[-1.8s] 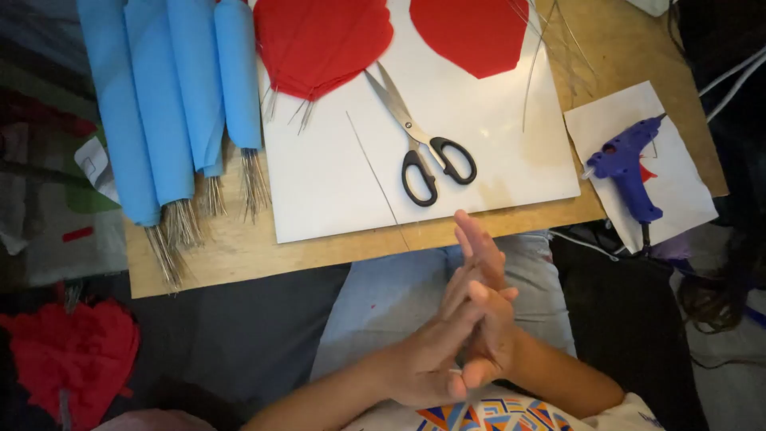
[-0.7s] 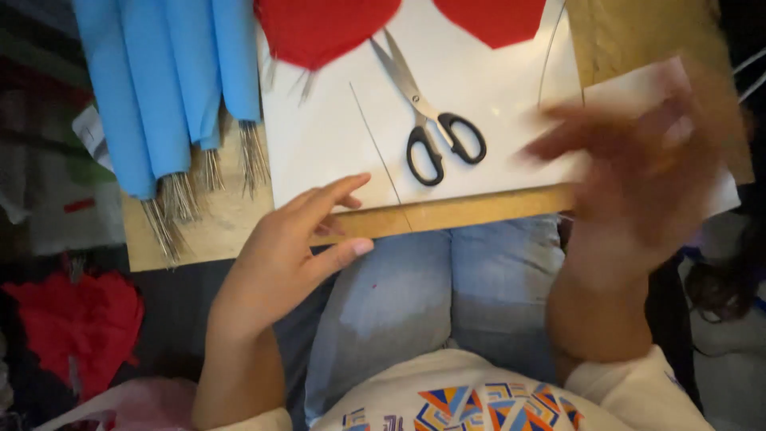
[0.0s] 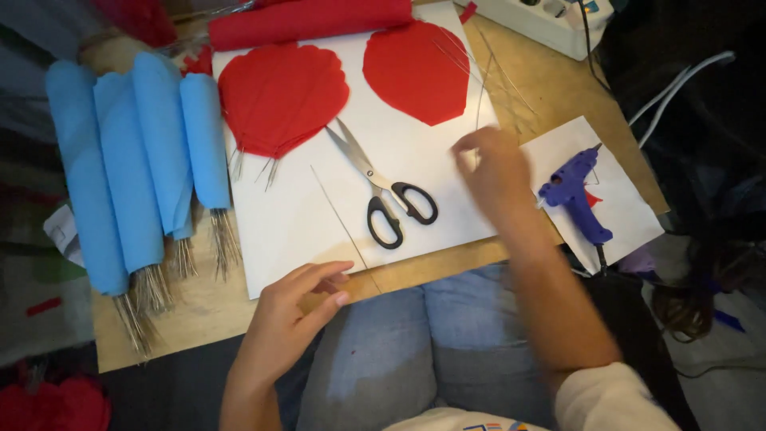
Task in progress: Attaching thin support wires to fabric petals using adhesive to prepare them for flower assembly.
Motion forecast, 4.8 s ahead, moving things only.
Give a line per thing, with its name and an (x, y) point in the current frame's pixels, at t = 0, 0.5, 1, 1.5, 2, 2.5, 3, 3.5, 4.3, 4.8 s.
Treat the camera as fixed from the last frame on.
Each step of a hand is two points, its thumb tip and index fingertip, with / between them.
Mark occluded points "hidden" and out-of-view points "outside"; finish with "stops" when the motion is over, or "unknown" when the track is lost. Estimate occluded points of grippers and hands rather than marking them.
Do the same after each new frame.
thin metal wire: hidden hidden (501, 110) (427, 168) (352, 225) (363, 214) (373, 235) (394, 235) (422, 220) (416, 216)
left hand: (347, 294)/(355, 266) (344, 313)/(355, 283) (337, 318)/(347, 295) (432, 307)/(431, 286) (406, 305)/(403, 292) (431, 291)/(426, 276) (430, 289)/(426, 274) (436, 283)/(431, 268) (440, 269)/(436, 258) (442, 267)/(437, 254)
right hand: (456, 152)/(455, 151) (513, 98)/(518, 90) (511, 66)/(511, 73) (431, 263)/(432, 257) (618, 214)/(627, 220) (446, 316)/(439, 320) (445, 313)/(441, 310) (443, 311)/(439, 304) (432, 298)/(433, 290) (434, 298)/(434, 291)

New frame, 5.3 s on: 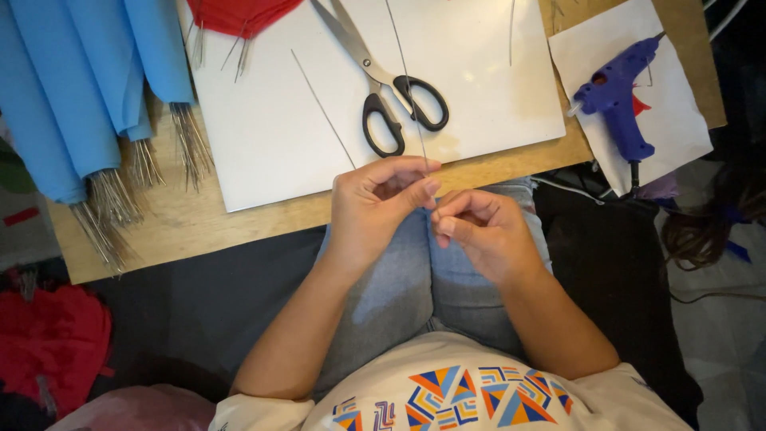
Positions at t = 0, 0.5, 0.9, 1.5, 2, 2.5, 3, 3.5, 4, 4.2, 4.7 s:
thin metal wire: (415, 115) (393, 123) (392, 130) (391, 137) (397, 135) (388, 141) (394, 161) (390, 169) (390, 168) stops
left hand: (441, 181)/(436, 164) (429, 179)/(426, 167) (423, 178)/(422, 156) (416, 172)/(412, 151) (427, 183)/(425, 162) (409, 172)/(410, 153) (392, 159)/(398, 147) (383, 155)/(383, 137) (385, 155)/(383, 136) (385, 156)/(383, 136) (402, 170)/(399, 143)
right hand: (438, 225)/(439, 218) (436, 230)/(436, 222) (436, 234)/(438, 225) (436, 236)/(434, 227) (434, 229)/(433, 209) (440, 235)/(437, 225) (434, 239)/(434, 229) (435, 248)/(433, 240) (435, 248)/(434, 239) (437, 248)/(435, 239) (437, 246)/(432, 232)

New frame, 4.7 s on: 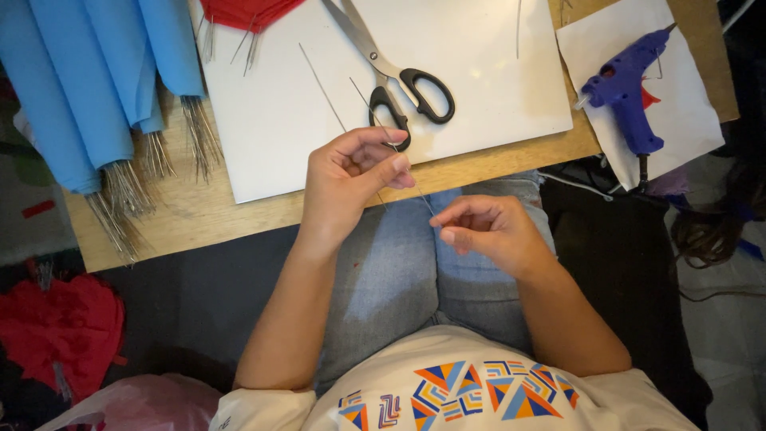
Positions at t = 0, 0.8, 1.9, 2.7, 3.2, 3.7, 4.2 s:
thin metal wire: (400, 156) (412, 165) (408, 164) (459, 231) (452, 225) (418, 200) (413, 172)
left hand: (407, 160)/(404, 134) (414, 164)/(415, 141) (410, 163)/(407, 139) (470, 230)/(472, 196) (460, 217)/(464, 179) (415, 187)/(411, 149) (423, 178)/(423, 148)
right hand: (441, 238)/(437, 223) (442, 232)/(432, 210) (442, 219)/(435, 200) (471, 272)/(469, 262) (460, 269)/(458, 262) (458, 248)/(442, 235) (435, 234)/(434, 221)

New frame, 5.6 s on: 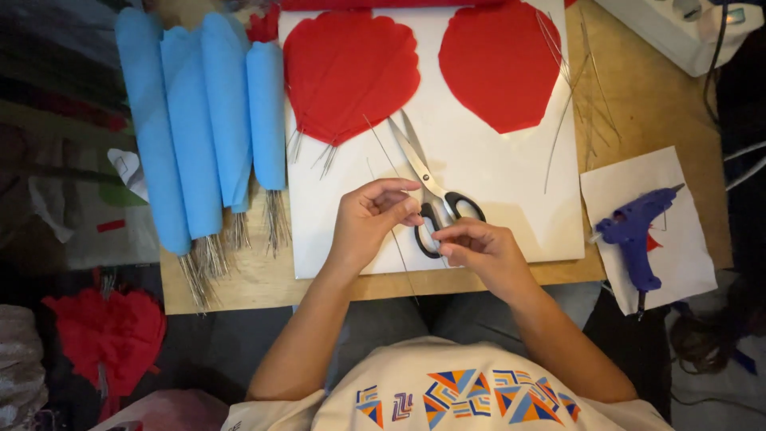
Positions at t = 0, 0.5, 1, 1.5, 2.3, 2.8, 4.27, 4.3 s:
black-handled scissors: (432, 187) (432, 187) (432, 187) (432, 187) (432, 187) (430, 185) (640, 131) (653, 120)
thin metal wire: (407, 192) (404, 201) (407, 198) (419, 204) (366, 193) (379, 209) (392, 214) (392, 213)
left hand: (416, 204)/(419, 185) (415, 219)/(420, 201) (419, 216)/(423, 200) (433, 227)/(437, 208) (385, 209)/(384, 189) (390, 216)/(391, 199) (405, 223)/(403, 210) (404, 223)/(403, 210)
right hand: (439, 250)/(434, 235) (433, 267)/(428, 257) (437, 264)/(432, 254) (441, 268)/(436, 254) (465, 230)/(460, 221) (407, 251)/(432, 200) (591, 190)/(626, 130) (597, 179)/(632, 119)

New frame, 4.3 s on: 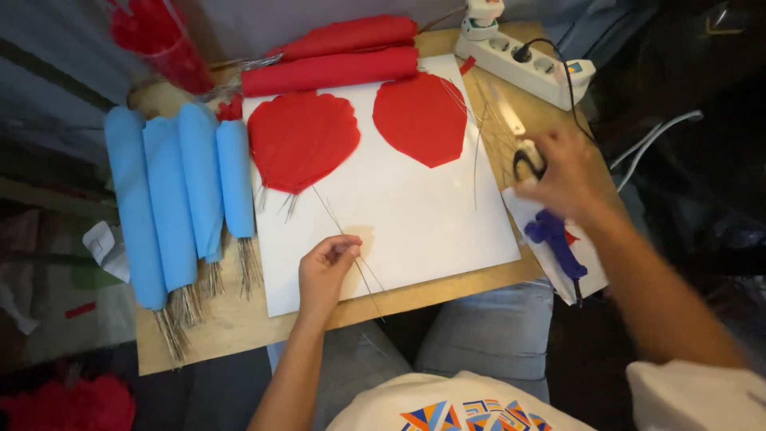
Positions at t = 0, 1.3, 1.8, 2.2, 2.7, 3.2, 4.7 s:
black-handled scissors: (524, 139) (508, 127) stops
thin metal wire: (349, 242) (393, 223) stops
small red fabric scrap: (467, 65) hidden (381, 207) (385, 240) hidden hidden hidden
left hand: (361, 249)/(359, 238) (390, 228)/(396, 221) (377, 224)/(377, 202) (385, 243)/(387, 229) (221, 98)/(217, 104) (204, 103)/(216, 92) (200, 178)/(198, 178)
right hand: (510, 192)/(519, 143) (466, 70)/(468, 75) (397, 204)/(393, 202) (413, 248)/(407, 238) (435, 241)/(427, 238) (430, 241)/(422, 236) (428, 242)/(422, 239)

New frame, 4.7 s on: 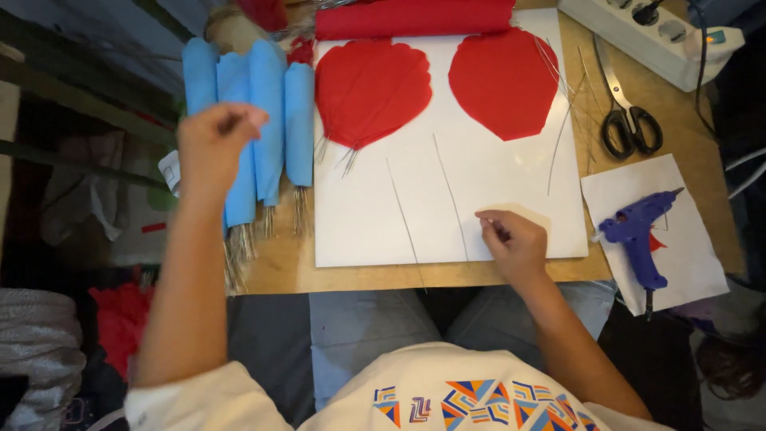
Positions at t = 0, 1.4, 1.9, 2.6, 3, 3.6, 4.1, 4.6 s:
left hand: (268, 120)/(267, 120) (305, 371)/(310, 372) (344, 339)/(366, 327) (417, 258)/(425, 241) (406, 254)/(414, 237) (407, 261)/(415, 245) (401, 265)/(409, 247) (396, 262)/(403, 246)
right hand: (487, 222)/(481, 217) (582, 378)/(572, 395) (550, 336)/(596, 315) (521, 144)/(516, 137) (500, 144)/(509, 126) (519, 124)/(507, 108) (511, 113)/(515, 98) (505, 116)/(533, 115)

